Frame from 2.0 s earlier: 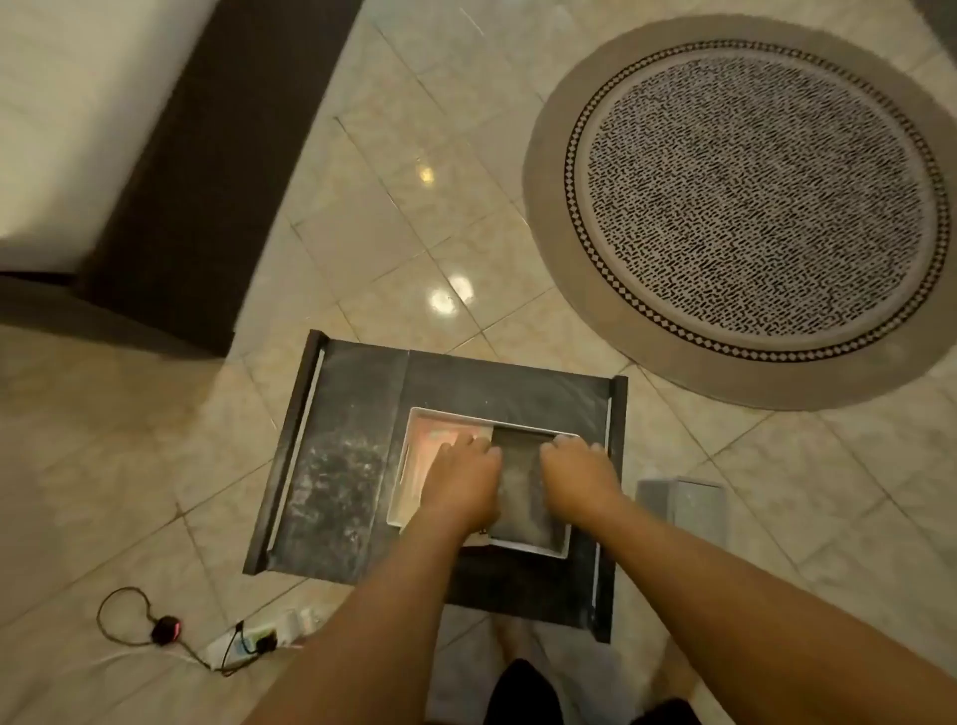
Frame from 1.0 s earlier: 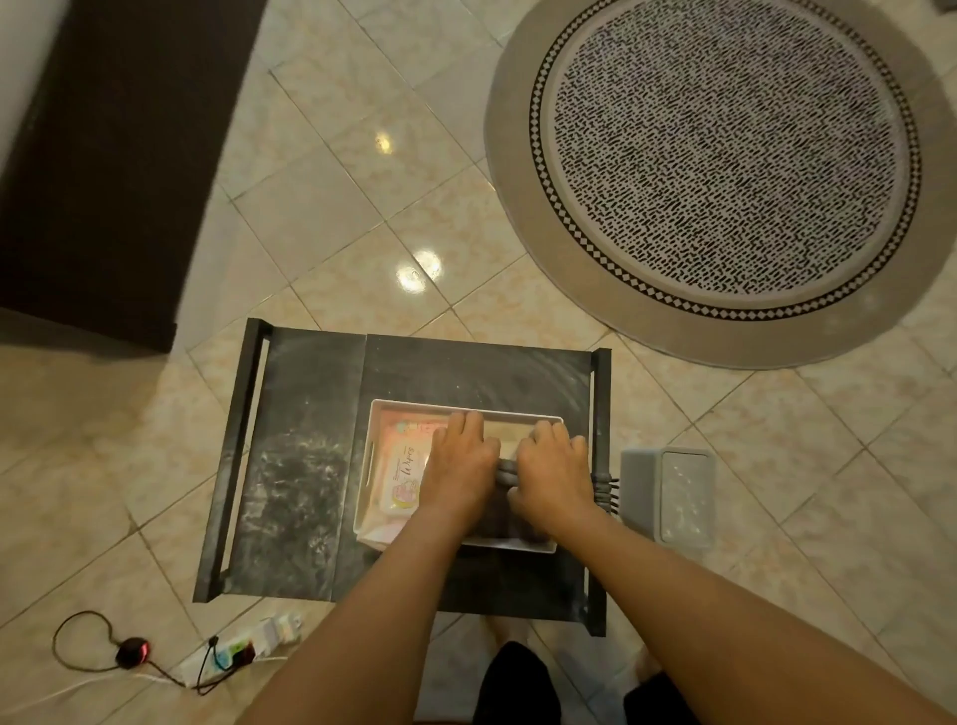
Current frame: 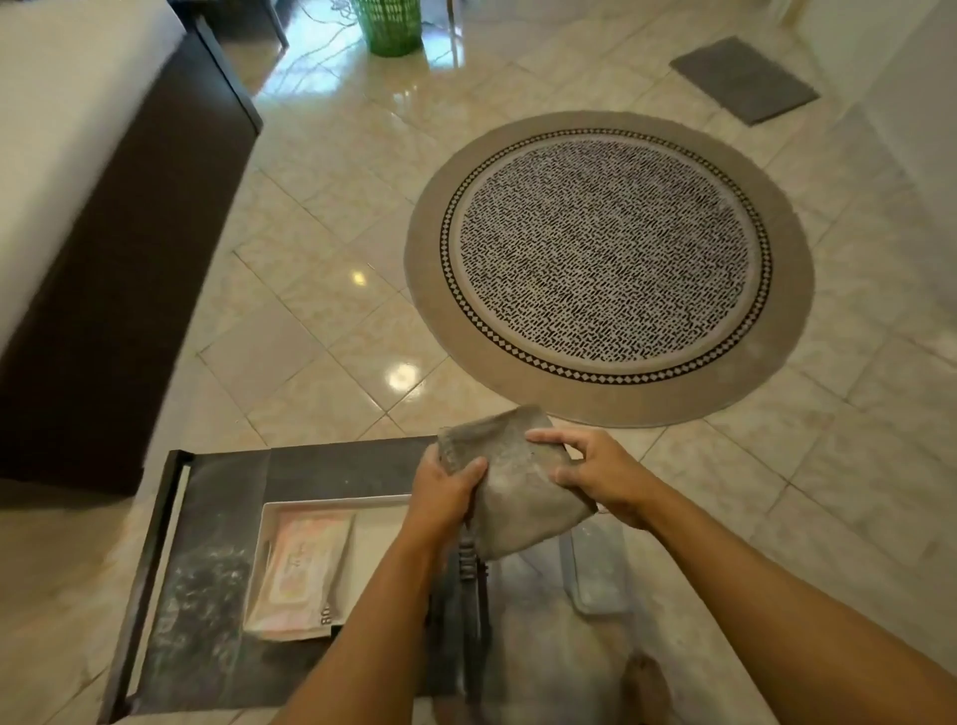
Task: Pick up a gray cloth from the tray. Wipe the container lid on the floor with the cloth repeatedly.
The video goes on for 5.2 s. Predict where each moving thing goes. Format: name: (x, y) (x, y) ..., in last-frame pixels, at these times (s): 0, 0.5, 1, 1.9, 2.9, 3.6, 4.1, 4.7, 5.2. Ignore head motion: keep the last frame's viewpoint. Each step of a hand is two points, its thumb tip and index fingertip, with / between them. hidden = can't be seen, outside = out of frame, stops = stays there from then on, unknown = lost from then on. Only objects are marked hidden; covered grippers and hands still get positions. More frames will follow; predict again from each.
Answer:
folded gray cloth: (513, 483) (596, 496) (600, 544) (620, 680) (590, 570) (572, 573) (572, 577) (567, 566) (565, 577)
light gray lidded container: (595, 565) (595, 565) (595, 565) (595, 565) (595, 565) (571, 578) (569, 579) (565, 577) (559, 575)
left hand: (487, 460)/(469, 442) (597, 517)/(565, 459) (594, 567)/(570, 499) (610, 694)/(586, 619) (592, 583)/(577, 537) (597, 573)/(586, 533) (595, 575)/(588, 538) (592, 562)/(584, 525) (587, 572)/(579, 536)
right hand: (550, 479)/(523, 436) (627, 514)/(605, 454) (636, 566)/(613, 500) (649, 699)/(633, 624) (615, 574)/(610, 522) (604, 576)/(598, 525) (604, 575)/(594, 526) (602, 572)/(593, 528) (597, 572)/(589, 529)

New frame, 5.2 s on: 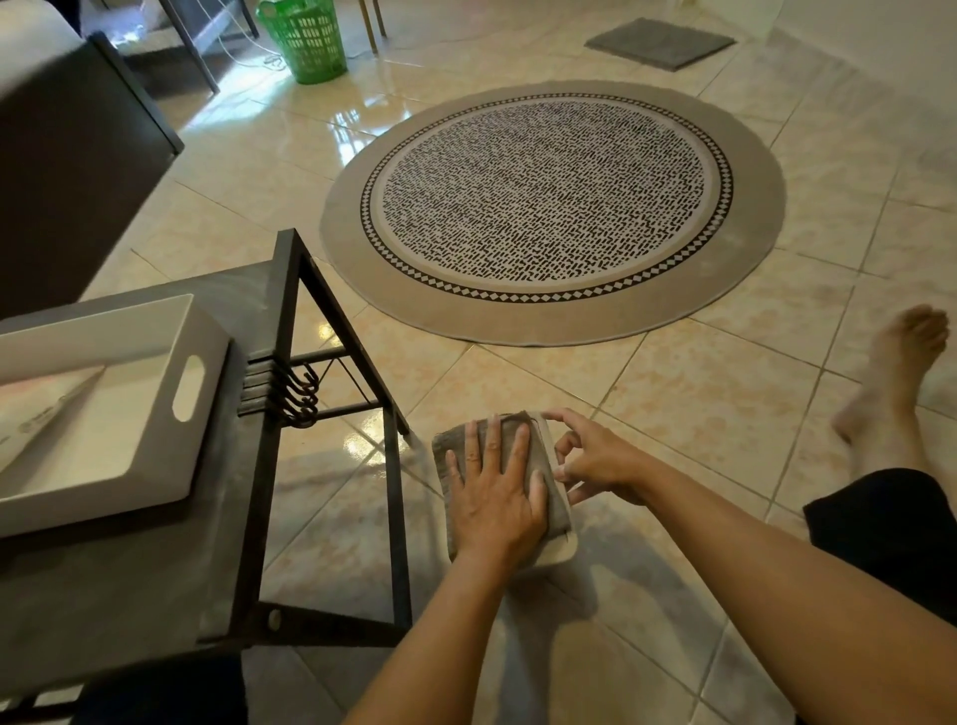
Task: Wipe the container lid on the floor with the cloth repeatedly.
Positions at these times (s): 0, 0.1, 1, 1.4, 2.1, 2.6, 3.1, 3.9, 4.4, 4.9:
folded gray cloth: (501, 481) (509, 485) (501, 455) (499, 462) (500, 510) (491, 494) (505, 506) (510, 495) (501, 485) (493, 489)
left hand: (537, 470)/(517, 418) (553, 471)/(535, 419) (541, 457)/(526, 404) (539, 459)/(519, 408) (553, 514)/(533, 455) (540, 495)/(525, 440) (552, 510)/(536, 450) (559, 489)/(543, 437) (547, 479)/(530, 428) (540, 479)/(515, 427)

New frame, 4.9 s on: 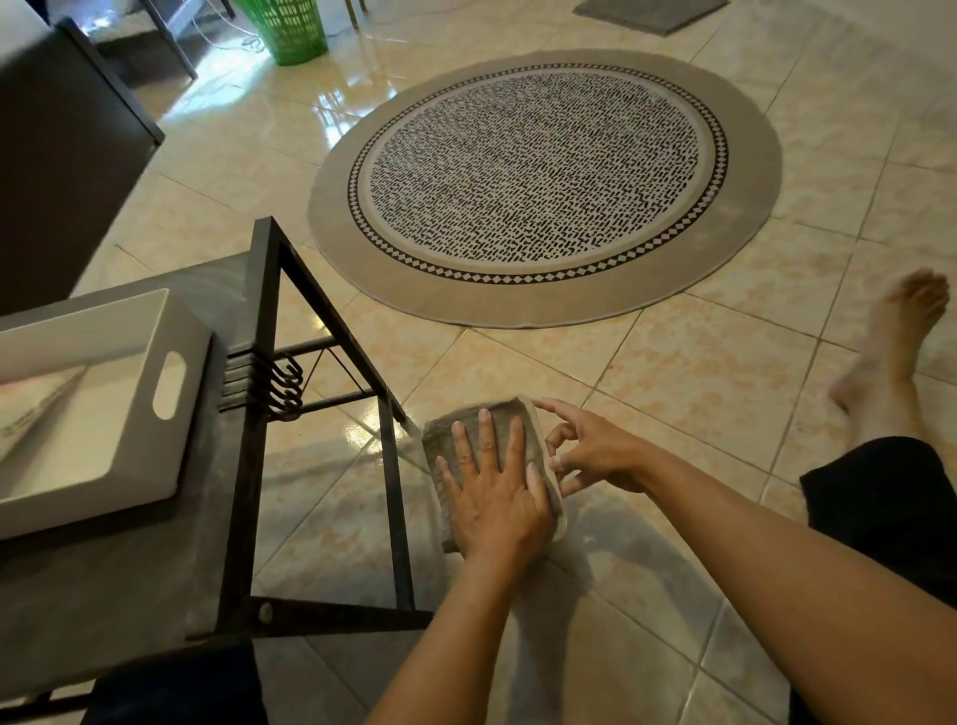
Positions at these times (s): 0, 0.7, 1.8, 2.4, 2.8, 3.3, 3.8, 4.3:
folded gray cloth: (487, 472) (486, 452) (478, 474) (484, 477) (476, 473) (497, 470) (504, 463) (469, 478)
light gray lidded container: (508, 490) (506, 501) (506, 483) (522, 460) (524, 460) (526, 462) (510, 474) (511, 471)
left hand: (534, 461)/(508, 410) (532, 442)/(511, 390) (514, 465)/(485, 413) (529, 480)/(522, 422) (523, 483)/(522, 426) (549, 459)/(528, 406) (549, 449)/(529, 398) (511, 454)/(481, 407)
right hand: (554, 469)/(530, 400) (553, 466)/(531, 399) (549, 467)/(537, 395) (561, 380)/(546, 357) (561, 406)/(528, 378) (575, 438)/(549, 401) (578, 451)/(555, 406) (579, 453)/(556, 408)

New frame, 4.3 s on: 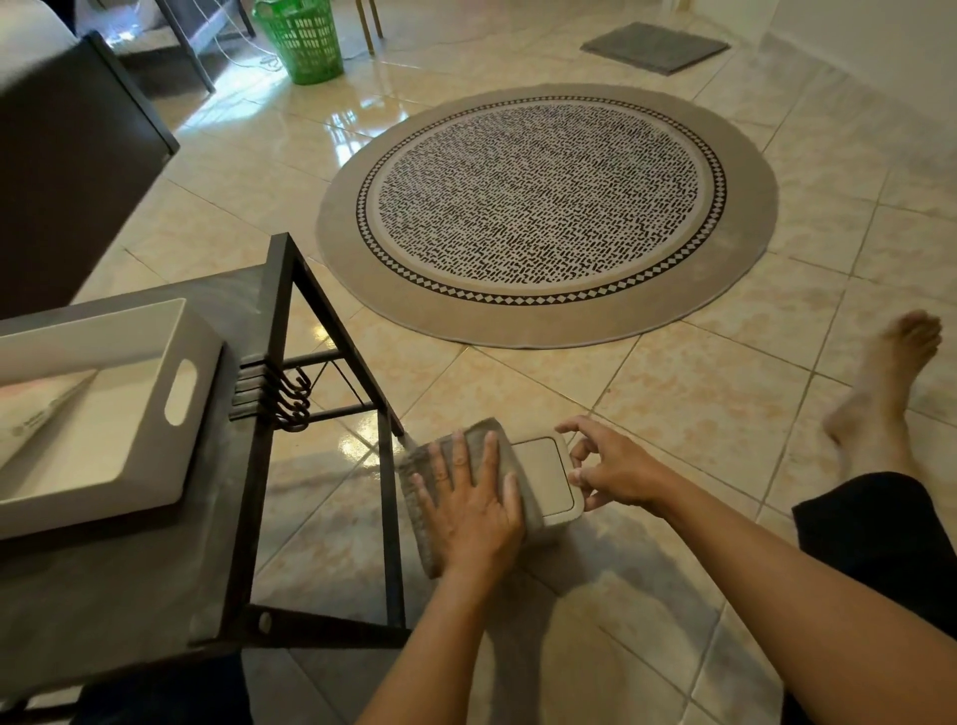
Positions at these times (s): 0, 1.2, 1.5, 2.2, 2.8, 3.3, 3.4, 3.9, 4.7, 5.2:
folded gray cloth: (467, 496) (467, 498) (512, 482) (452, 492) (485, 502) (490, 504) (511, 495) (508, 484) (475, 490) (475, 490)
left hand: (509, 474)/(481, 426) (511, 480)/(486, 430) (553, 468)/(538, 418) (488, 472)/(461, 427) (530, 490)/(510, 436) (535, 489)/(510, 438) (556, 477)/(541, 426) (547, 472)/(536, 421) (519, 480)/(503, 431) (514, 467)/(486, 423)
right hand: (576, 475)/(555, 430) (573, 480)/(552, 429) (577, 482)/(552, 435) (570, 478)/(550, 428) (568, 477)/(549, 430) (566, 478)/(546, 431) (568, 479)/(546, 436) (567, 479)/(544, 435) (562, 447)/(560, 416) (561, 450)/(538, 438)

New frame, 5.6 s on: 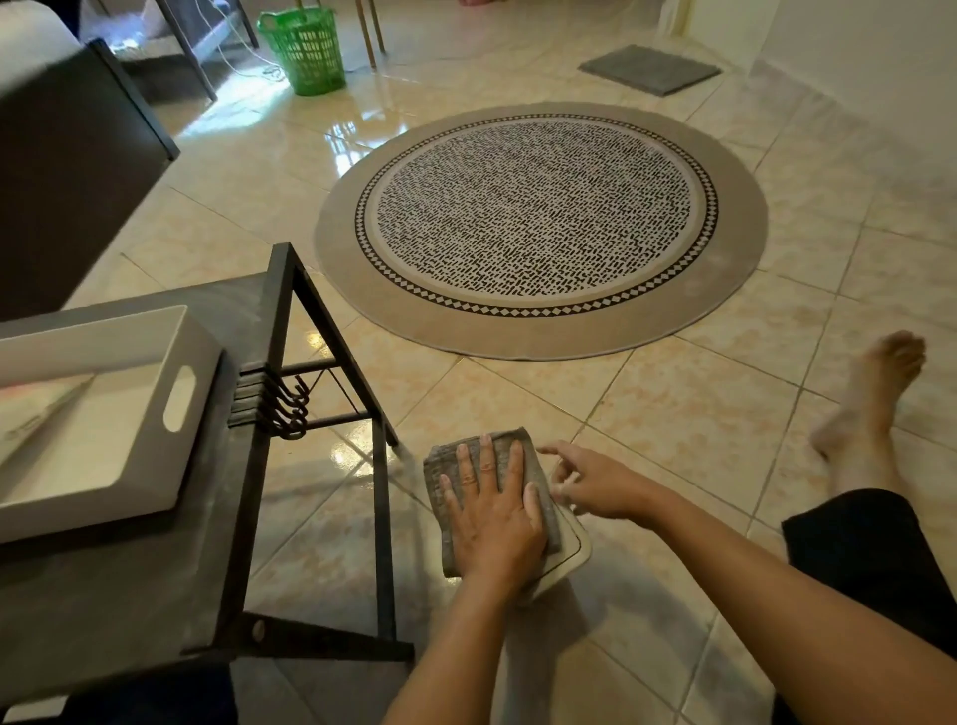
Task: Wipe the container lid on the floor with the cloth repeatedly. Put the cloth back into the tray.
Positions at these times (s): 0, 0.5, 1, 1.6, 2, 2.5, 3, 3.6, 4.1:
folded gray cloth: (489, 501) (471, 499) (472, 492) (480, 487) (512, 524) (488, 514) (455, 463) (16, 410) (54, 401)
left hand: (531, 482)/(509, 432) (506, 483)/(483, 434) (505, 473)/(480, 427) (523, 479)/(497, 424) (507, 492)/(445, 451) (458, 484)/(448, 478) (428, 432)/(402, 421) outside (26, 383)/outside
right hand: (552, 490)/(534, 443) (542, 492)/(511, 432) (546, 492)/(520, 434) (547, 492)/(521, 434) (557, 491)/(529, 432) (553, 471)/(548, 417) (481, 433)/(470, 341) (109, 377)/(71, 326) (111, 376)/(113, 366)

